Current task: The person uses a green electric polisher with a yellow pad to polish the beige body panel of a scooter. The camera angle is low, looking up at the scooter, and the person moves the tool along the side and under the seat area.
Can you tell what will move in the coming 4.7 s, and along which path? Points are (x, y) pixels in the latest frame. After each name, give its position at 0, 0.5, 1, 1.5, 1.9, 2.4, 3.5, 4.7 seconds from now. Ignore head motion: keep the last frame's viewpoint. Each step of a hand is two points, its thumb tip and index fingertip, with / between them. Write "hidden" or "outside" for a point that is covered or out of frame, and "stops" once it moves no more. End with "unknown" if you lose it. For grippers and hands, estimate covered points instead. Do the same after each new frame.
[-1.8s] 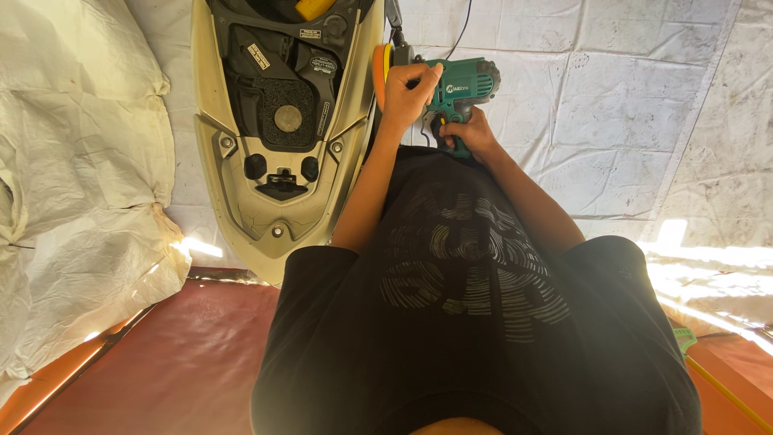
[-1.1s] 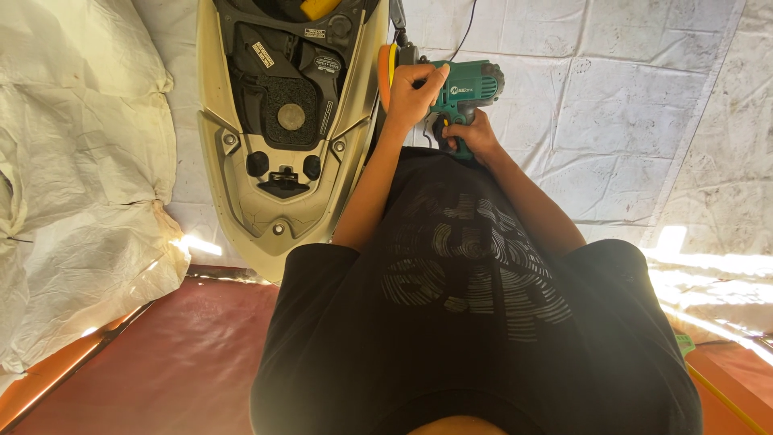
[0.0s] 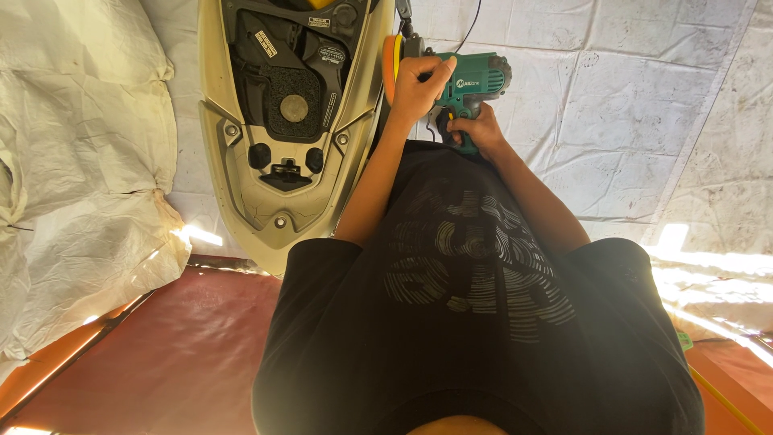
green electric polisher with yellow pad: (460, 80) (459, 80) (459, 79) (459, 79) (459, 77) (440, 73) (398, 67) (391, 53)
left hand: (452, 63)/(438, 93) (452, 63)/(436, 94) (454, 63)/(438, 93) (453, 62)/(438, 93) (451, 61)/(437, 92) (414, 84)/(407, 110) (400, 112)/(379, 113) (393, 100)/(388, 99)
right hand: (451, 125)/(453, 114) (451, 126)/(453, 115) (450, 125)/(452, 115) (450, 126)/(452, 114) (449, 124)/(452, 113) (448, 121)/(447, 111) (436, 82)/(453, 69) (441, 57)/(436, 39)

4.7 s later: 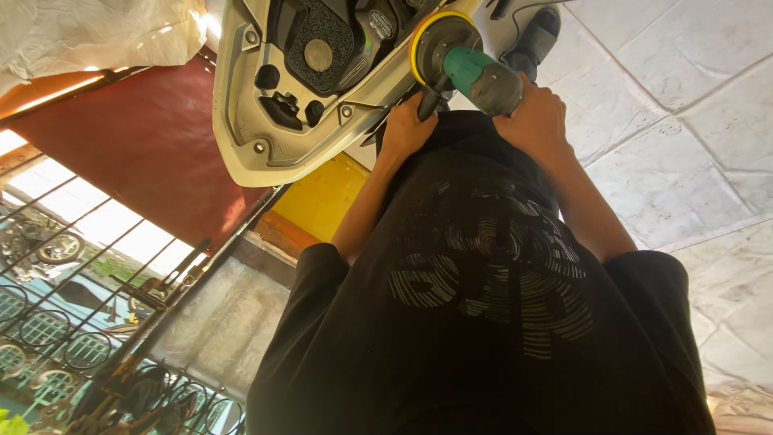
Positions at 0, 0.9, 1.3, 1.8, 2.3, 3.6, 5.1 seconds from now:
green electric polisher with yellow pad: (461, 66) (469, 59) (487, 65) (460, 98) (439, 132) (441, 122) (454, 97)
left hand: (431, 114)/(428, 107) (432, 112)/(431, 101) (448, 107)/(445, 97) (431, 145)/(424, 133) (409, 176)/(402, 170) (412, 159)/(406, 150) (419, 135)/(414, 129)
right hand: (501, 112)/(511, 88) (498, 109)/(506, 92) (495, 118)/(496, 100) (487, 153)/(483, 133) (462, 169)/(474, 151) (450, 157)/(468, 159) (474, 144)/(475, 111)

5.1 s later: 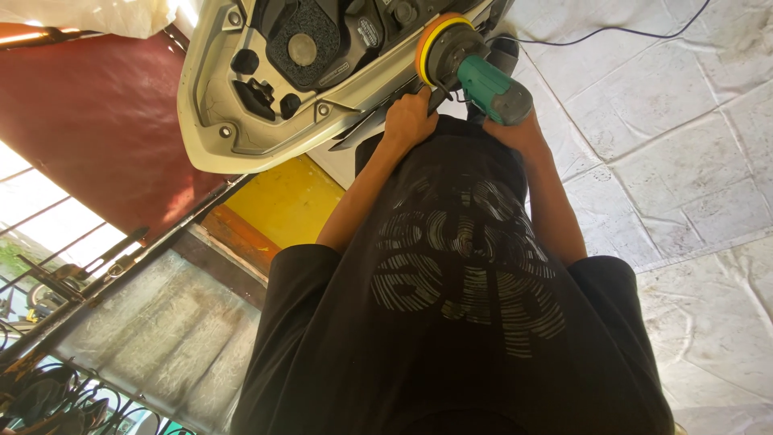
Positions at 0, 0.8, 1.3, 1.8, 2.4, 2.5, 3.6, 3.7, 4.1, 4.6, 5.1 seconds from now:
green electric polisher with yellow pad: (472, 71) (483, 41) (493, 33) (530, 45) (494, 128) (475, 134) (459, 114) (459, 112) (463, 109) (468, 101) (477, 89)
left hand: (430, 110)/(424, 103) (440, 83)/(433, 67) (448, 69)/(446, 52) (474, 78)/(473, 58) (444, 158)/(441, 145) (430, 164)/(426, 151) (419, 148)/(415, 145) (420, 147)/(415, 144) (423, 145)/(419, 141) (428, 138)/(424, 130) (435, 126)/(431, 118)
right hand: (487, 122)/(493, 88) (491, 92)/(495, 72) (493, 73)/(497, 59) (522, 98)/(530, 85) (495, 175)/(509, 166) (482, 176)/(494, 169) (475, 155)/(480, 156) (477, 155)/(482, 157) (479, 151)/(486, 151) (484, 142)/(492, 135) (485, 126)/(502, 116)

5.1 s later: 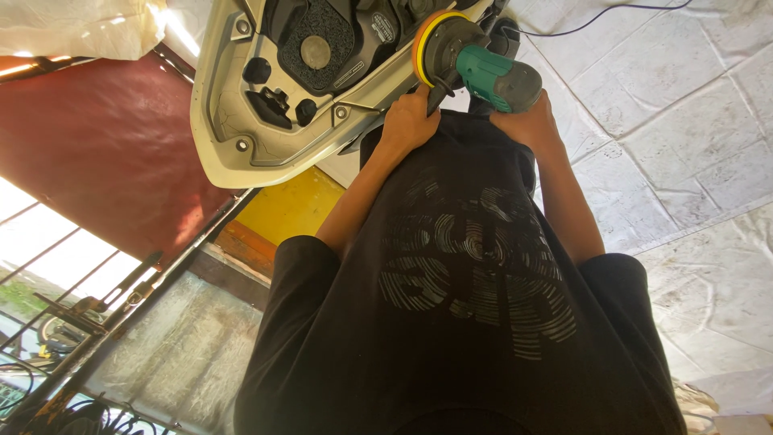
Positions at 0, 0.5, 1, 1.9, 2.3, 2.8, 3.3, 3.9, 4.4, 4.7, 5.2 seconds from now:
green electric polisher with yellow pad: (473, 64) (481, 39) (483, 11) outside outside outside (539, 5) (509, 62) (504, 67) (500, 58) (494, 52)
left hand: (433, 108)/(428, 100) (439, 89)/(430, 76) (441, 61)/(430, 41) (441, 4)/outside (442, 1)/outside (439, 4)/outside (488, 40)/(481, 26) (467, 112)/(456, 100) (460, 112)/(454, 103) (457, 107)/(453, 101) (458, 102)/(451, 94)
right hand: (485, 103)/(502, 91) (500, 91)/(506, 61) (492, 67)/(499, 35) (475, 26)/(474, 13) (477, 23)/(475, 11) (485, 19)/(481, 11) (534, 65)/(547, 45) (529, 105)/(546, 113) (529, 105)/(539, 112) (525, 93)/(532, 99) (522, 92)/(535, 93)

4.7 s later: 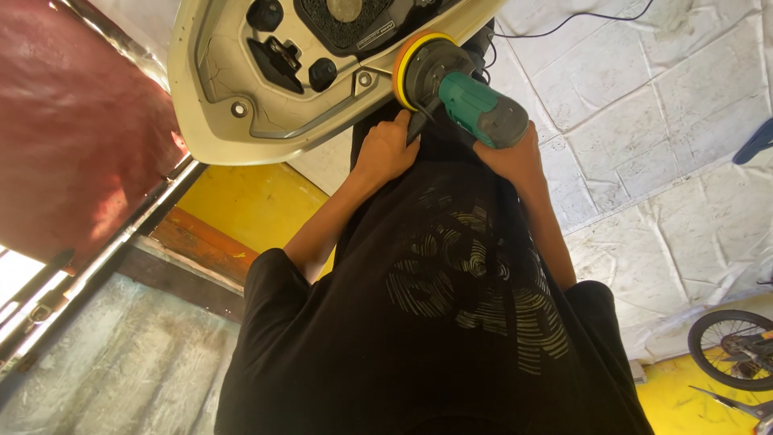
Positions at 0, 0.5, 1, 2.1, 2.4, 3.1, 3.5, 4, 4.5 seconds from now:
green electric polisher with yellow pad: (457, 91) (451, 82) (451, 78) (450, 63) (451, 61) (454, 50) (455, 40) (466, 10) outside
left hand: (411, 136)/(407, 127) (412, 129)/(405, 119) (413, 127)/(405, 113) (414, 115)/(407, 104) (413, 111)/(407, 100) (413, 103)/(408, 92) (416, 93)/(409, 83) (424, 65)/(415, 51) (438, 38)/(428, 18)
right hand: (481, 133)/(488, 139) (478, 129)/(491, 130) (476, 121)/(490, 122) (477, 109)/(492, 101) (477, 107)/(491, 100) (481, 100)/(488, 84) (481, 90)/(489, 68) (484, 65)/(489, 36) (484, 48)/(489, 22)

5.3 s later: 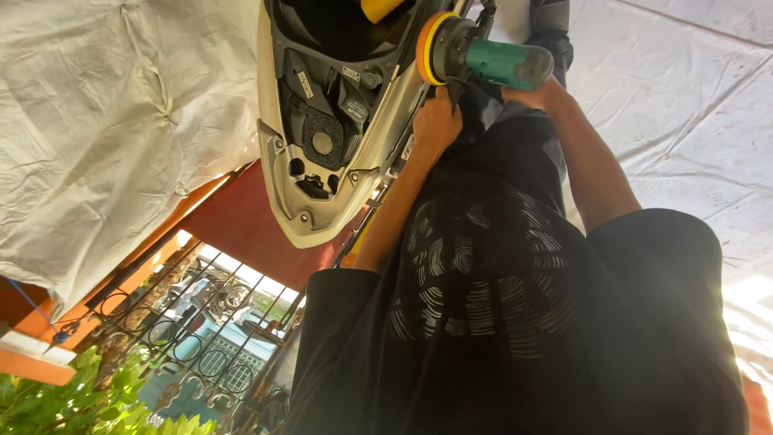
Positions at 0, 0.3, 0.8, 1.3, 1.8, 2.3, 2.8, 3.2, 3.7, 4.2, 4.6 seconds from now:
green electric polisher with yellow pad: (481, 58) (485, 62) (484, 66) (509, 63) (479, 223) (445, 252) (443, 247) (444, 237) (444, 232) (448, 227) (445, 222)
left hand: (454, 108)/(439, 92) (456, 110)/(444, 96) (454, 111)/(444, 96) (470, 106)/(460, 81) (442, 264)/(434, 243) (430, 275)/(427, 257) (430, 271)/(429, 251) (429, 264)/(428, 246) (429, 259)/(429, 240) (431, 252)/(432, 239) (430, 252)/(428, 234)
right hand: (506, 96)/(503, 87) (506, 98)/(504, 92) (503, 104)/(499, 95) (528, 104)/(534, 83) (492, 263)/(525, 245) (464, 300)/(491, 294) (462, 286)/(487, 282) (471, 274)/(487, 277) (467, 268)/(487, 266) (471, 267)/(485, 255) (477, 262)/(479, 238)

